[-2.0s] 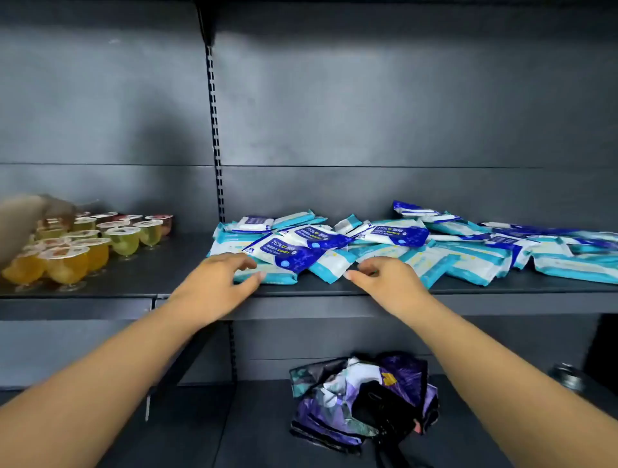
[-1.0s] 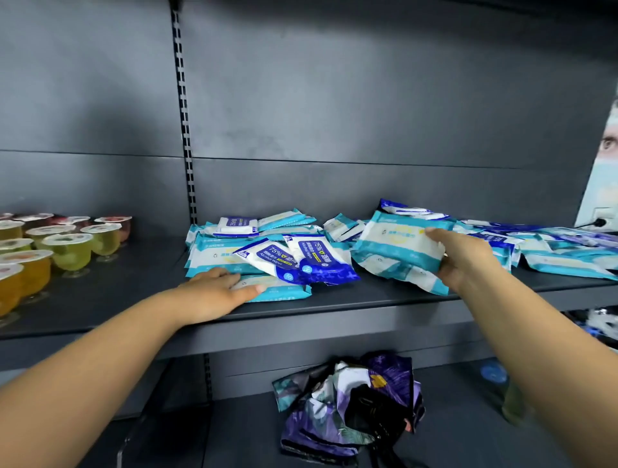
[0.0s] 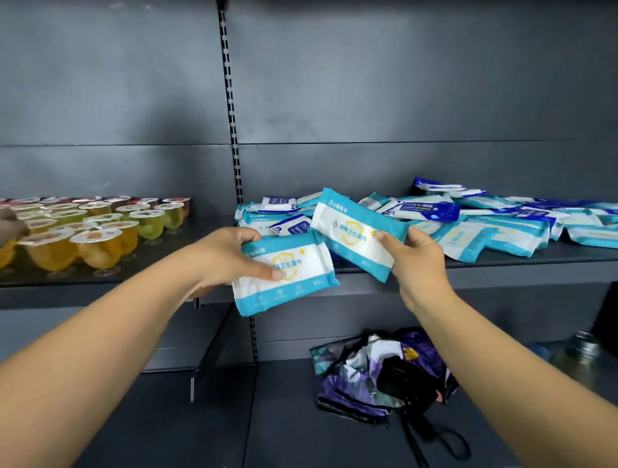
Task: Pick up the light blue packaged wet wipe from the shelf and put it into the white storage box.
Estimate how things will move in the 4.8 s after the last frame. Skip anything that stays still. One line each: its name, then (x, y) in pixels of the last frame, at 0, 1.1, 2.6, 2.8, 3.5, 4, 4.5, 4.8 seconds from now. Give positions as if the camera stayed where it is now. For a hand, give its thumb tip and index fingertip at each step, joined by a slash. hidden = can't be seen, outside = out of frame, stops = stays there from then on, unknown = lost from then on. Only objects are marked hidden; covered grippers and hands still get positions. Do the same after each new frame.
light blue wet wipe pack: (285, 272) outside hidden hidden hidden hidden hidden hidden
light blue wet wipe pack: (357, 234) outside outside stops
light blue wet wipe pack: hidden hidden hidden hidden (413, 234) (413, 234) (413, 234) (428, 235)
light blue wet wipe pack: (464, 240) (464, 240) (464, 240) (464, 240) (464, 240) (464, 240) (467, 231) (502, 234)
left hand: (284, 279)/(271, 260) outside outside outside (376, 324)/(364, 313) (312, 236)/(309, 238) (376, 224)/(372, 226) (430, 226)/(399, 222)
right hand: (373, 232)/(376, 226) outside outside outside (450, 335)/(442, 330) (440, 218)/(454, 232) (457, 225)/(490, 212) (495, 225)/(500, 223)

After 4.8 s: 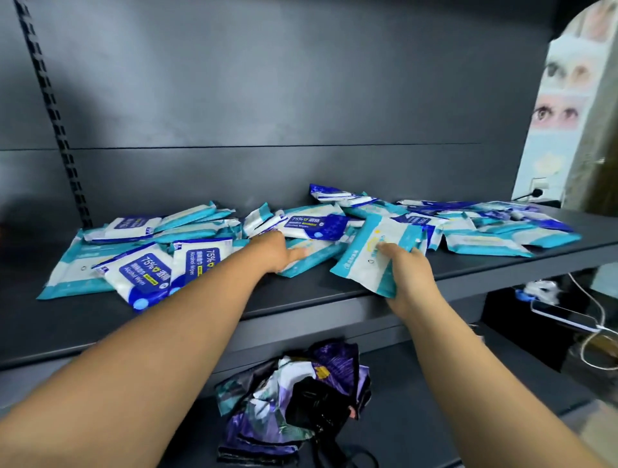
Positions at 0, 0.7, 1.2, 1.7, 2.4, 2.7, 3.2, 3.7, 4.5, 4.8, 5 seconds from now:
light blue wet wipe pack: (312, 255) (270, 413) outside outside hidden hidden hidden hidden hidden hidden hidden
light blue wet wipe pack: (379, 253) (374, 382) outside outside outside outside stops
light blue wet wipe pack: hidden hidden hidden hidden hidden hidden hidden hidden hidden (401, 244) (387, 243)
light blue wet wipe pack: hidden (396, 256) (396, 256) (396, 256) (396, 256) (396, 256) (396, 256) (396, 256) (382, 253) (492, 231) (544, 260)
left hand: (310, 246)/(282, 241) (298, 426)/(285, 397) outside outside outside outside outside (212, 370)/(198, 347) (347, 269)/(337, 273) (383, 237)/(355, 243) (390, 233)/(338, 241)
right hand: (371, 243)/(378, 239) (374, 364)/(369, 367) outside outside outside outside outside (322, 313)/(325, 315) (402, 252)/(416, 247) (495, 244)/(497, 235) (527, 288)/(526, 263)

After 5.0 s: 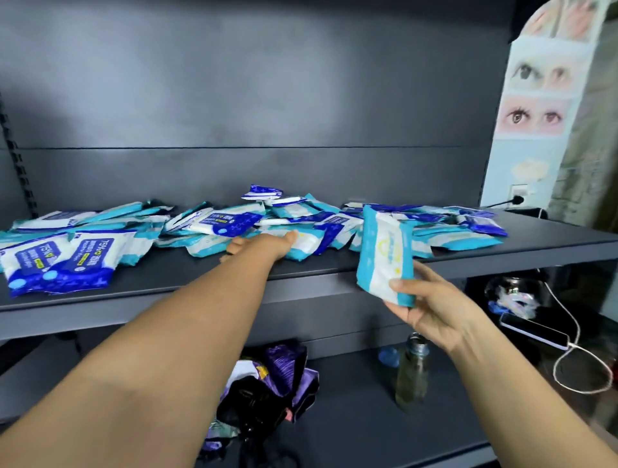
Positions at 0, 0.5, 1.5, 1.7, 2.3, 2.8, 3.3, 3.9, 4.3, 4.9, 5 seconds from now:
light blue wet wipe pack: (295, 241) (276, 239) outside outside outside stops
light blue wet wipe pack: (386, 256) (405, 328) outside outside outside stops
light blue wet wipe pack: (210, 245) (210, 245) (210, 245) (210, 245) (210, 245) (210, 245) (210, 245) (210, 245) (224, 241) (240, 251) (238, 253)
light blue wet wipe pack: hidden hidden hidden hidden hidden (275, 239) (275, 239) (275, 239) (273, 235) (291, 232) (296, 233)
left hand: (293, 231)/(251, 239) (293, 247)/(259, 209) outside outside outside outside/(156, 453) (201, 282)/(214, 281) (236, 253)/(232, 256) (226, 240)/(218, 249) (230, 235)/(207, 255) (244, 239)/(203, 248)
right hand: (384, 286)/(386, 260) (398, 342)/(400, 318) outside outside outside outside (251, 294)/(264, 303) (277, 240)/(285, 236) (270, 229)/(287, 224) (278, 225)/(294, 226) (281, 223)/(297, 225)

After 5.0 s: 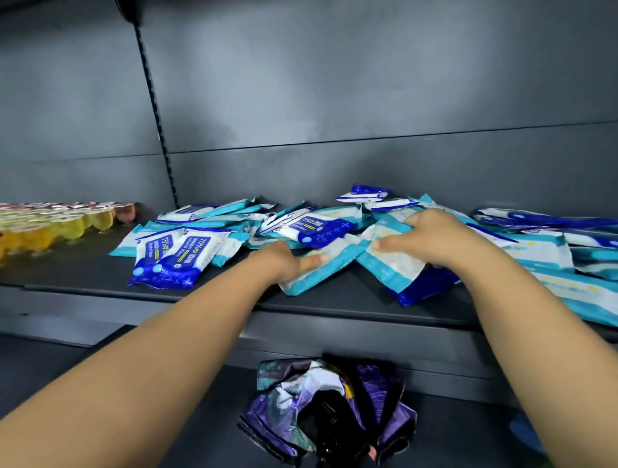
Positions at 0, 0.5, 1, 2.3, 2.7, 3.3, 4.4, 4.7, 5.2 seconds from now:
light blue wet wipe pack: (323, 264) (260, 330) outside outside hidden hidden hidden hidden hidden
light blue wet wipe pack: (391, 254) (385, 337) outside outside outside outside stops
light blue wet wipe pack: (575, 293) (575, 293) (575, 293) (575, 293) (575, 293) (575, 293) (575, 293) (572, 300) outside
left hand: (327, 252)/(287, 255) (266, 317)/(251, 328) outside outside outside outside (489, 315)/(472, 304) (464, 299)/(447, 295) (588, 274)/(542, 246)
right hand: (373, 238)/(396, 241) (393, 305)/(405, 318) outside outside outside outside (578, 284)/(574, 266) (550, 293)/(570, 281) outside

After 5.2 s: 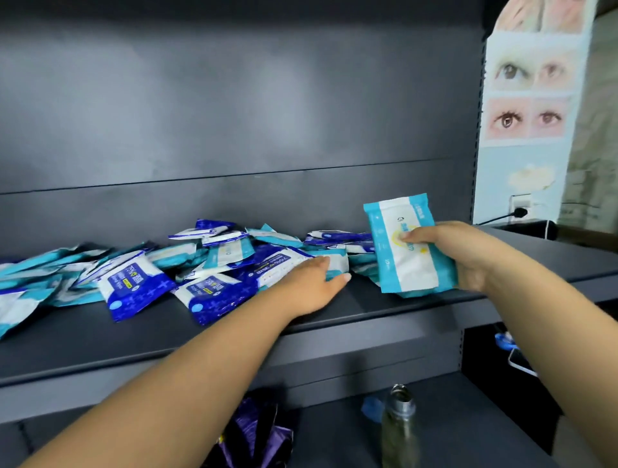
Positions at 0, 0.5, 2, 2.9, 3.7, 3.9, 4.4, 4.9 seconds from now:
light blue wet wipe pack: (409, 244) (429, 284) outside outside stops
light blue wet wipe pack: (328, 264) (331, 298) outside outside outside stops
left hand: (348, 274)/(330, 258) (329, 278)/(319, 293) outside outside outside outside outside (304, 329)/(300, 334)
right hand: (395, 243)/(395, 243) (416, 274)/(413, 274) outside outside outside outside outside (430, 287)/(452, 293)

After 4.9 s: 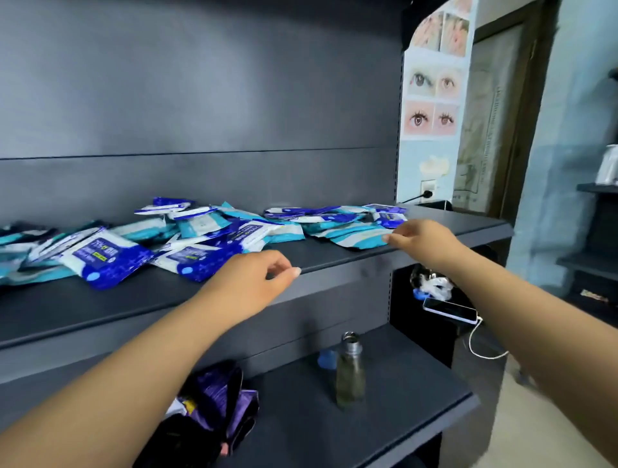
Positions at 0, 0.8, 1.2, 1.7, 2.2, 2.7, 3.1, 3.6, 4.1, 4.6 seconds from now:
light blue wet wipe pack: (359, 235) (418, 219) (458, 223) (433, 250) (273, 449) outside outside outside outside hidden
light blue wet wipe pack: hidden (377, 214) (395, 221) (396, 233) outside outside outside outside outside hidden
left hand: (299, 267)/(295, 272) (352, 227)/(343, 224) (362, 225)/(351, 245) (380, 244)/(359, 243) (200, 439)/(206, 440) outside outside outside outside outside
right hand: (380, 234)/(393, 239) (419, 223)/(423, 205) (460, 225)/(469, 221) (429, 243)/(422, 241) (283, 411)/(274, 399) outside outside outside outside (71, 440)/(107, 410)

